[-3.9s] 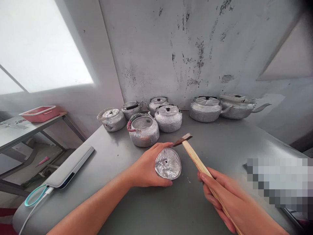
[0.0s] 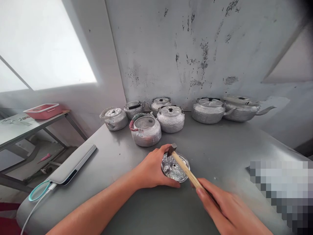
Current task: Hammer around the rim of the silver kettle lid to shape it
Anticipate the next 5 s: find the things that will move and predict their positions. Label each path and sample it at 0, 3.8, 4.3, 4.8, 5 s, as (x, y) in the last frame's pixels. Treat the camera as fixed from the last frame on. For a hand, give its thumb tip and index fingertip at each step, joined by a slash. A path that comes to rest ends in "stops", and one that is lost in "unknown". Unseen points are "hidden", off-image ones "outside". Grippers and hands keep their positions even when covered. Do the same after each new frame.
wooden-handled hammer: (199, 187) hidden hidden (216, 176) (222, 173)

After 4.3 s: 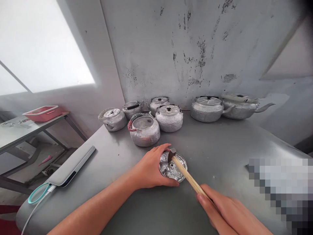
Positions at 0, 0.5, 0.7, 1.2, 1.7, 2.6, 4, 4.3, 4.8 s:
round silver kettle lid: (173, 167) (172, 165) (174, 166) (175, 167) (175, 166) (175, 173) (171, 167) stops
wooden-handled hammer: hidden (213, 174) (219, 170) (209, 174) (211, 178) (207, 178) (204, 179) stops
left hand: (179, 187)/(171, 145) (178, 186)/(171, 144) (179, 191)/(174, 143) (178, 191)/(176, 144) (173, 163)/(170, 140) (178, 175)/(178, 160) (177, 168)/(177, 158) (174, 166)/(173, 159) (174, 165)/(173, 157)

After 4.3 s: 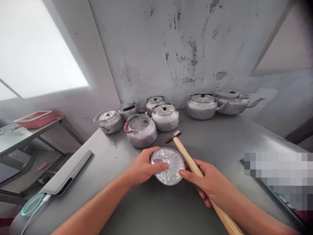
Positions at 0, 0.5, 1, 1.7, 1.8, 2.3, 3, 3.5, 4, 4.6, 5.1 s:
round silver kettle lid: (168, 166) (168, 166) (169, 165) (172, 160) (172, 160) (173, 160) (166, 161) (164, 160) (166, 160) (167, 164) (166, 160)
wooden-handled hammer: (201, 177) (201, 177) (202, 177) (202, 174) (202, 174) (202, 174) (202, 173) (203, 170) (201, 171) (201, 171) (199, 173)
left hand: (171, 166)/(170, 159) (171, 165)/(170, 157) (166, 152)/(170, 154) (162, 144)/(167, 155) (162, 145)/(167, 156) (163, 146)/(169, 156) (158, 143)/(161, 153) (164, 156)/(162, 150) (160, 162)/(163, 148) (161, 162)/(163, 145) (174, 182)/(164, 144)
right hand: (176, 169)/(183, 173) (177, 169)/(182, 172) (179, 167)/(184, 172) (181, 167)/(185, 170) (180, 166)/(184, 169) (180, 168)/(183, 170) (180, 164)/(187, 171) (189, 160)/(192, 176) (187, 161)/(190, 175) (188, 162)/(192, 177) (188, 164)/(199, 182)

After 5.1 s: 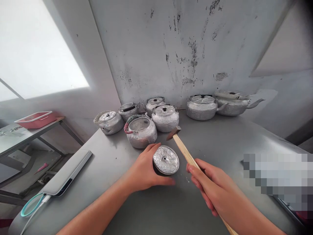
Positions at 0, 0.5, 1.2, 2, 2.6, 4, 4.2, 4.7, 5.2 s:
round silver kettle lid: (166, 161) (164, 163) (163, 164) (172, 166) (171, 168) (171, 170) (170, 170) stops
wooden-handled hammer: (199, 174) (192, 180) (193, 180) (202, 181) (197, 180) (197, 180) (198, 177) (194, 178) (195, 179)
left hand: (174, 183)/(164, 144) (172, 180)/(164, 150) (167, 180)/(163, 150) (180, 192)/(173, 156) (181, 192)/(172, 162) (181, 192)/(172, 162) (178, 192)/(172, 161) (174, 192)/(169, 157) (176, 191)/(169, 156)
right hand: (188, 164)/(200, 183) (187, 170)/(192, 189) (185, 172)/(192, 189) (194, 171)/(197, 187) (194, 175)/(195, 194) (190, 178)/(208, 200) (189, 177)/(198, 193) (188, 179)/(179, 176) (191, 185)/(191, 192)

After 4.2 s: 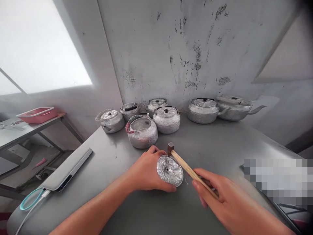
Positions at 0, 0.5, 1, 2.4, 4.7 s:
wooden-handled hammer: (198, 180) (194, 181) (195, 182) (197, 185) (219, 175)
left hand: (177, 194)/(172, 163) (174, 194)/(169, 158) (175, 192)/(169, 157) (175, 193)/(168, 160) (178, 199)/(165, 164)
right hand: (189, 179)/(197, 195) (188, 181)/(179, 178) (190, 187)/(191, 194) (201, 183)/(198, 204) (201, 160)/(216, 187)

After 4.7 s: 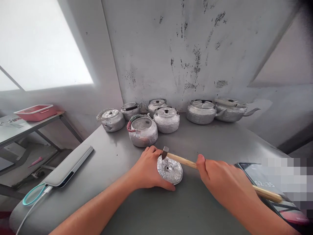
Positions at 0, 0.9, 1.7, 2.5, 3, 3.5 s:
wooden-handled hammer: (215, 172) hidden (218, 173) (218, 174) (220, 175) (221, 176)

